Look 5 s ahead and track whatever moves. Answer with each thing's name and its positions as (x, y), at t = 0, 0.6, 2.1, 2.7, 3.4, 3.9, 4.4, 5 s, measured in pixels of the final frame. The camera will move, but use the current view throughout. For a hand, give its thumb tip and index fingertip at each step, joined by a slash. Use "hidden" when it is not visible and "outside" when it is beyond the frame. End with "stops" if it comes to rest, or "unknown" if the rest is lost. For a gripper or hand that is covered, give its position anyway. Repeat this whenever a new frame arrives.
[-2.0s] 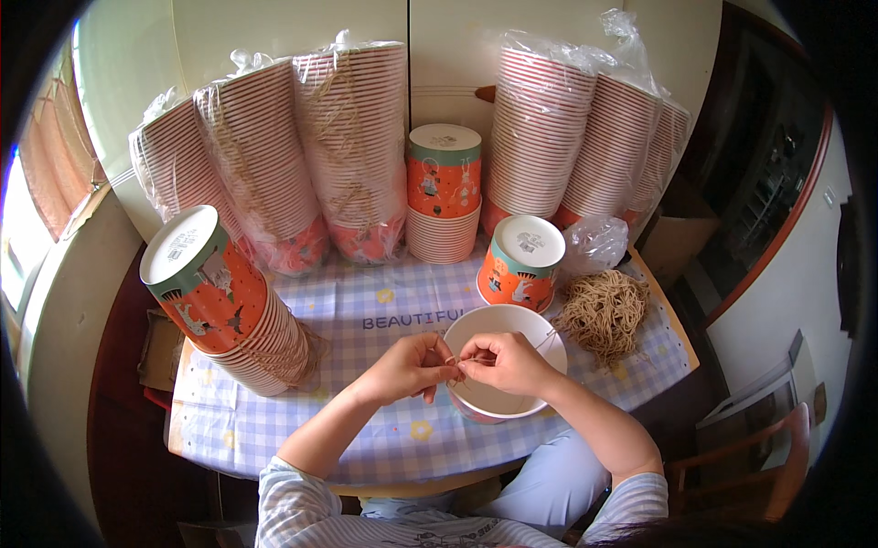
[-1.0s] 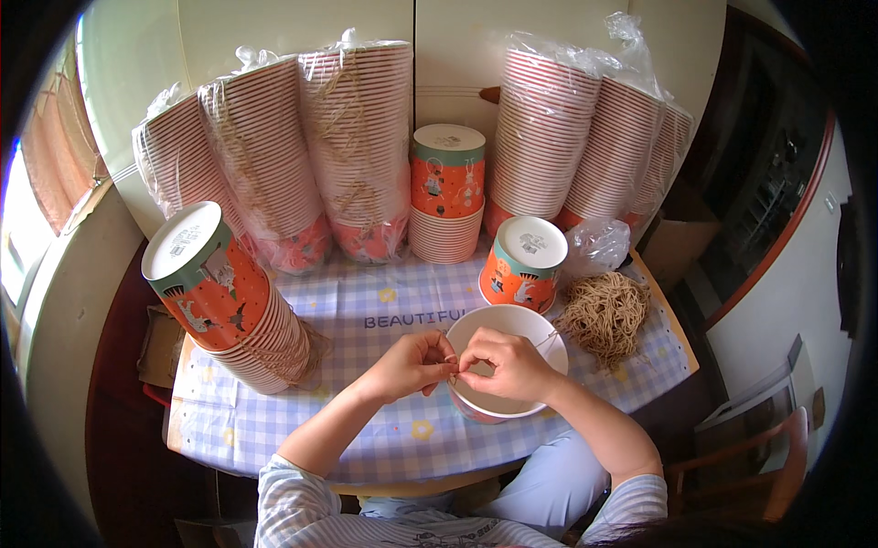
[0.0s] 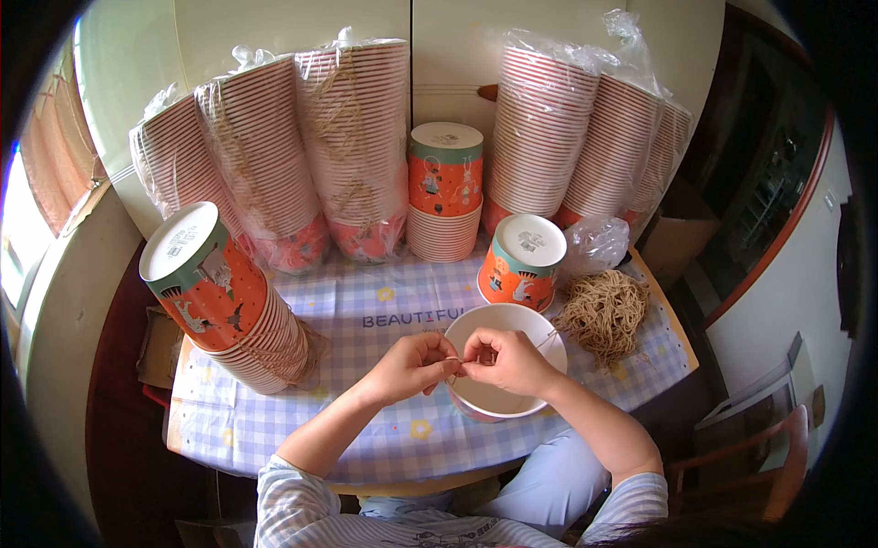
left hand: (456, 363)/(455, 362) (456, 360)/(458, 361) (435, 355)/(440, 342) (454, 366)/(454, 354) (444, 358)/(443, 356) (443, 362)/(440, 359) (446, 360)/(445, 352) (440, 360)/(437, 354)
right hand: (463, 368)/(467, 363) (466, 363)/(458, 353) (470, 350)/(470, 348) (472, 344)/(472, 343) (467, 351)/(464, 349) (463, 358)/(460, 353) stops

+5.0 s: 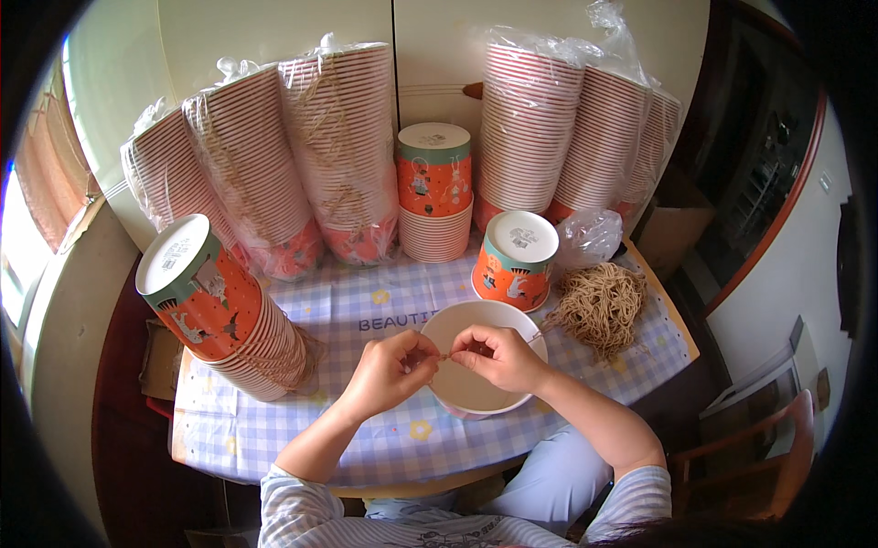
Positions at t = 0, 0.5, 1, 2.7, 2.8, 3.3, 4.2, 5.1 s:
orange paper bucket: (483, 359) (482, 359) (481, 359) (482, 358) (482, 359) (482, 359) (481, 354) (458, 331)
piece of twine: (446, 356) (445, 361) (449, 354) (453, 352) (454, 350) (454, 354) (425, 399) (445, 400)
left hand: (434, 361)/(431, 355) (435, 368)/(433, 363) (438, 361)/(437, 354) (435, 366)/(436, 356) (439, 363)/(440, 350) (441, 363)/(438, 355) (408, 399)/(398, 395) (435, 408)/(438, 399)
right hand: (455, 358)/(452, 354) (454, 359)/(453, 355) (453, 358)/(452, 353) (465, 344)/(461, 343) (464, 346)/(461, 345) (465, 347)/(466, 326) (448, 413)/(444, 393) (465, 423)/(465, 420)

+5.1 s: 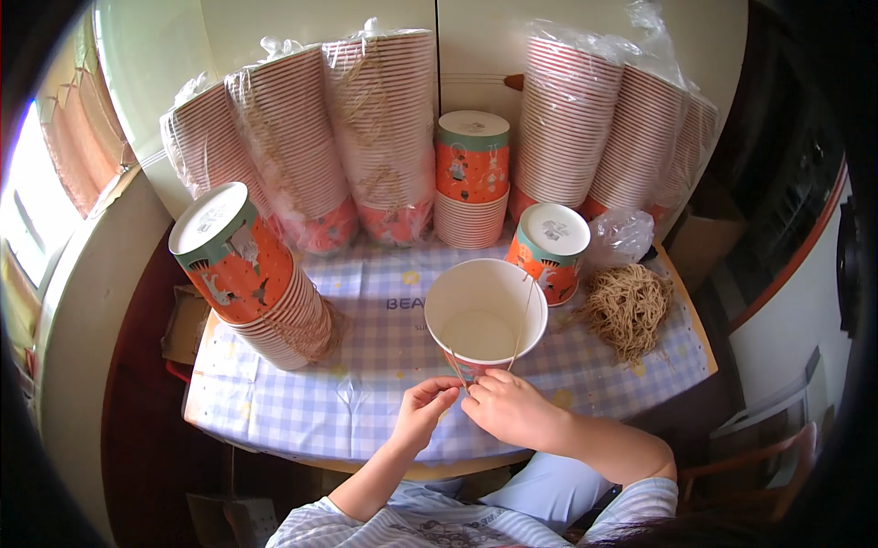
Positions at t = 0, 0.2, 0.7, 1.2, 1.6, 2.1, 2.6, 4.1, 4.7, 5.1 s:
orange paper bucket: (484, 316) (484, 317) (488, 319) (469, 309) (459, 308) (460, 309) (460, 309) (465, 315) (374, 333) (248, 240)
piece of twine: (464, 384) (462, 383) (456, 373) (452, 362) (458, 374) (459, 370) (455, 369) (508, 344) hidden hidden
left hand: (453, 391)/(457, 383) (459, 391)/(463, 385) (443, 368)/(446, 370) (449, 368)/(450, 370) (450, 374)/(456, 373) (464, 375)/(458, 376) (455, 378)/(452, 376) (410, 353)/(419, 336) (302, 343)/(299, 326) (165, 250)/(165, 194)
right hand: (480, 408)/(481, 405) (480, 410)/(479, 407) (477, 410)/(476, 410) (496, 389)/(486, 374) (466, 400)/(481, 397) (469, 399)/(483, 400) (473, 398)/(479, 398) (464, 412)/(472, 410) (452, 404)/(440, 365) (286, 192)/(331, 189)

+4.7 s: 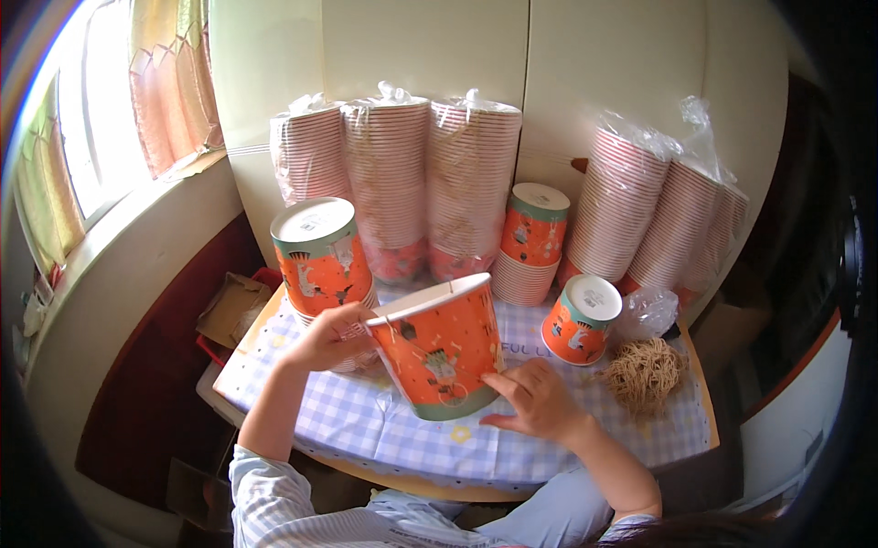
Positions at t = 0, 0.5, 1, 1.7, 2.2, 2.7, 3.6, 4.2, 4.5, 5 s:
orange paper bucket: (436, 348) (358, 247) (323, 215) (321, 247) (321, 250) stops
orange paper bucket: (580, 319) (580, 319) (580, 319) (580, 319) (580, 319) (580, 319) (582, 316) (526, 320) (489, 345) (435, 302)
crumpled clear plastic bag: (646, 312) (646, 312) (646, 312) (646, 312) (646, 312) (646, 312) (646, 312) (603, 305) (564, 298) (564, 298)
left hand: (374, 343)/(376, 327) (291, 232)/(290, 188) (308, 267)/(268, 186) (317, 275)/(277, 218) (318, 281)/(277, 223) (315, 284)/(278, 232) (454, 360)/(456, 352) (458, 366)/(449, 333) (452, 363)/(447, 341) (415, 333)/(416, 325)
right hand: (485, 419)/(487, 379) (418, 220)/(447, 227) (354, 157)/(372, 169) (337, 258)/(358, 196) (341, 269)/(363, 204) (346, 277)/(364, 223) (576, 328)/(583, 315) (572, 311)/(574, 311) (550, 323)/(547, 319) (514, 372)/(503, 336)

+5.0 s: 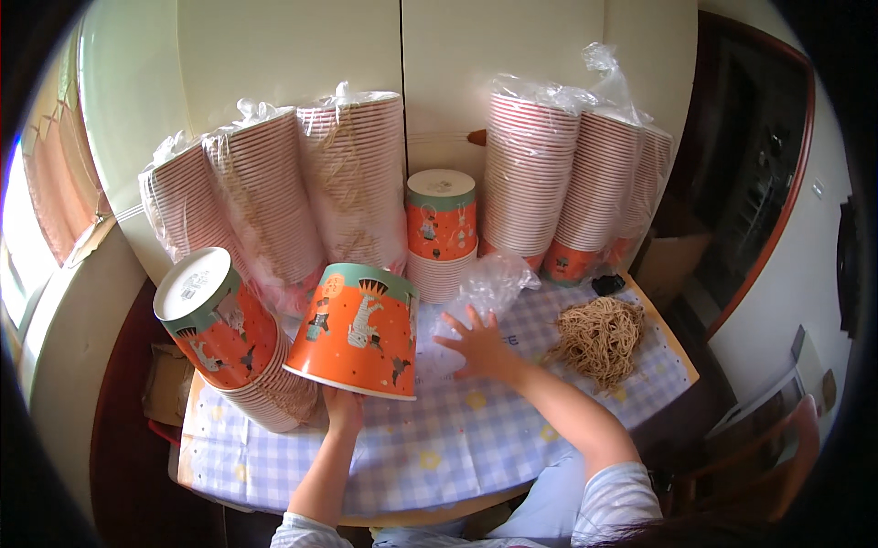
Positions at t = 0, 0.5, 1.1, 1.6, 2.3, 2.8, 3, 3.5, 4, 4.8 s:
orange paper bucket: (354, 332) (369, 326) (392, 343) (418, 355) (426, 365) (427, 375) (426, 370) (377, 330) stops
crumpled clear plastic bag: (494, 286) (579, 262) (577, 282) stops
piece of twine: hidden hidden hidden (535, 330) (531, 361) (470, 382) (456, 409) (446, 427) (439, 423) (440, 422)
left hand: (345, 367)/(344, 358) (363, 372)/(371, 371) (383, 377)/(381, 370) (391, 387)/(391, 379) (389, 386)/(385, 375) (388, 384)/(374, 368) (379, 388)/(364, 371) (439, 433)/(441, 425) (432, 425)/(432, 425) (435, 427)/(435, 425)
right hand: (462, 373)/(439, 341) (572, 280)/(572, 282) (563, 310)/(568, 301) (539, 334)/(533, 332) (533, 373)/(533, 368) (474, 387)/(476, 379) (459, 411)/(461, 402) (446, 433)/(450, 419) (444, 431)/(445, 416) (450, 423)/(447, 418)

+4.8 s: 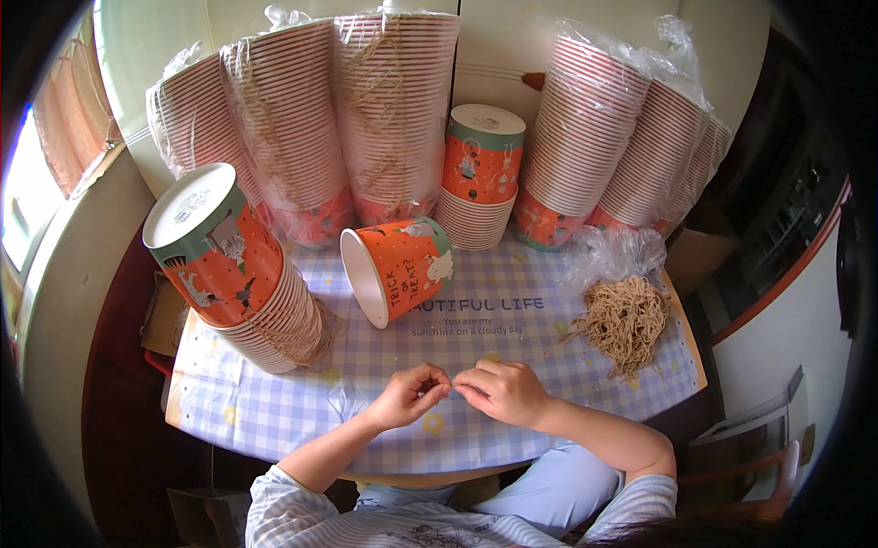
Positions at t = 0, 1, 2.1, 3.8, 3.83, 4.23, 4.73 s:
orange paper bucket: (397, 270) (397, 270) (414, 291) (452, 328) (452, 328) (443, 332) (429, 337)
piece of twine: (451, 385) (455, 385) (462, 375) (468, 377) (468, 377) (467, 380) (481, 361)
left hand: (445, 390)/(445, 386) (446, 392)/(445, 386) (426, 353)/(408, 318) (452, 391)/(456, 375) (451, 391)/(455, 380) (456, 384)/(448, 386) (467, 364)/(459, 361)
right hand: (463, 389)/(461, 382) (461, 388)/(461, 381) (466, 378)/(472, 377) (473, 377)/(480, 373) (472, 378)/(479, 374) (473, 379)/(476, 375) (479, 366)/(476, 355)

